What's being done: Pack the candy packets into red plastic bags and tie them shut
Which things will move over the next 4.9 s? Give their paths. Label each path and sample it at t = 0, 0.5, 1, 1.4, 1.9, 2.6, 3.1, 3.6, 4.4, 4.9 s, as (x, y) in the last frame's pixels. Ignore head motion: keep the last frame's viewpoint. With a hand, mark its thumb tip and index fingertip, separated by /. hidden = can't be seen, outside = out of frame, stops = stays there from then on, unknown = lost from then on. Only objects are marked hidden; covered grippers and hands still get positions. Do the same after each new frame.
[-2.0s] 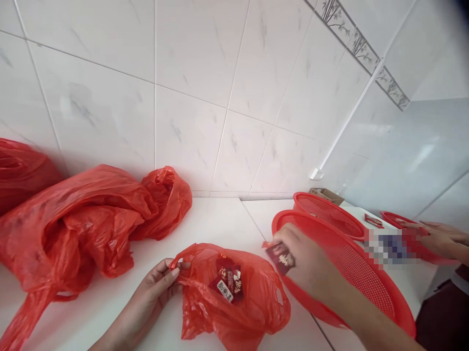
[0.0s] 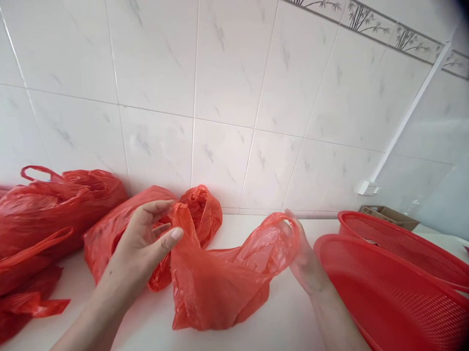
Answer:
red plastic bag: (220, 280) (228, 290) (232, 290) (219, 308) (211, 317) (223, 316) (209, 327) (224, 335) (248, 319) (197, 341)
left hand: (180, 226)/(172, 208) (219, 280)/(221, 261) (215, 279)/(221, 273) (218, 280)/(222, 274) (202, 273)/(201, 291) (236, 305)/(234, 297) (210, 273)/(219, 274) (219, 303)/(233, 312) outside/(270, 328) outside
right hand: (283, 245)/(285, 212) (247, 257)/(243, 255) unknown

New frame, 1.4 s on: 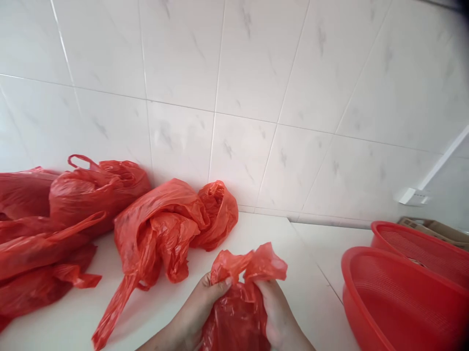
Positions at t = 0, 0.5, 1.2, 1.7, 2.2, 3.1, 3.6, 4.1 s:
red plastic bag: (236, 310) (226, 318) (239, 320) (224, 328) (239, 339) (266, 327) (214, 344) outside
left hand: (235, 280)/(239, 275) (218, 270)/(216, 288) (254, 312)/(251, 301) (226, 271)/(235, 274) (234, 304)/(250, 316) outside/(290, 343) outside outside/(42, 304)
right hand: (249, 268)/(248, 275) (234, 292)/(236, 272) (234, 280)/(242, 289) (229, 297)/(231, 286) (241, 296)/(234, 283) (268, 261)/(266, 259) (268, 264)/(268, 264) (266, 266)/(265, 265)

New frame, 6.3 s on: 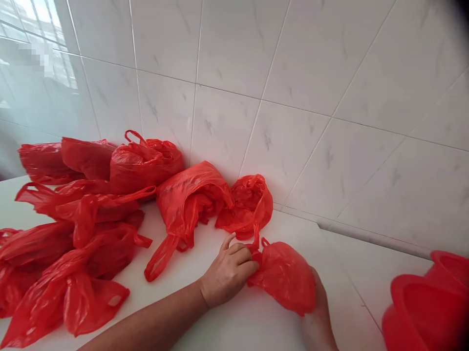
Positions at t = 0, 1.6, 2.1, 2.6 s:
red plastic bag: (284, 276) (275, 284) (261, 282) (250, 280)
left hand: (249, 264)/(258, 268) (239, 258)/(239, 247) unknown
right hand: (295, 269)/(294, 267) (277, 284)/(275, 268) unknown

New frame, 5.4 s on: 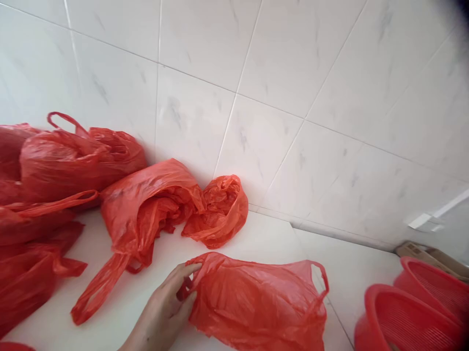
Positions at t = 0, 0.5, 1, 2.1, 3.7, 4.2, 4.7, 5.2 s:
red plastic bag: (258, 302) (260, 312) (250, 311) (242, 304) (242, 295) (236, 298) (241, 304) (244, 305)
red and gold candy packets: hidden hidden (441, 320) (235, 293) stops
red and pink candy packets: hidden hidden (415, 348) hidden (445, 310) (250, 313) outside outside
left hand: (192, 289)/(202, 267) (189, 289)/(200, 266) (185, 306)/(202, 275) (186, 304)/(202, 271) (195, 296)/(199, 266) (190, 301)/(201, 270) stops

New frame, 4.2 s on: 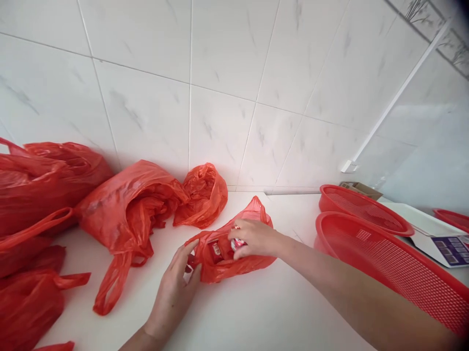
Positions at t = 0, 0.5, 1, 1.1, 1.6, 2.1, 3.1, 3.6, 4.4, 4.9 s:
red plastic bag: (231, 250) (235, 252) (237, 252) (236, 252) (237, 249) (255, 237) (262, 249) (249, 274) (256, 268) (236, 270)
red and pink candy packets: (238, 243) (259, 252) (259, 252) (259, 252) (259, 252) hidden hidden hidden hidden hidden
left hand: (197, 264)/(200, 241) (200, 262)/(198, 240) (198, 263)/(197, 241) (197, 263)/(198, 241) (196, 255)/(194, 234) (205, 193)/(200, 176) (210, 206)/(206, 196) (241, 211)/(234, 199) (233, 246)/(235, 245) (212, 245)/(222, 242)

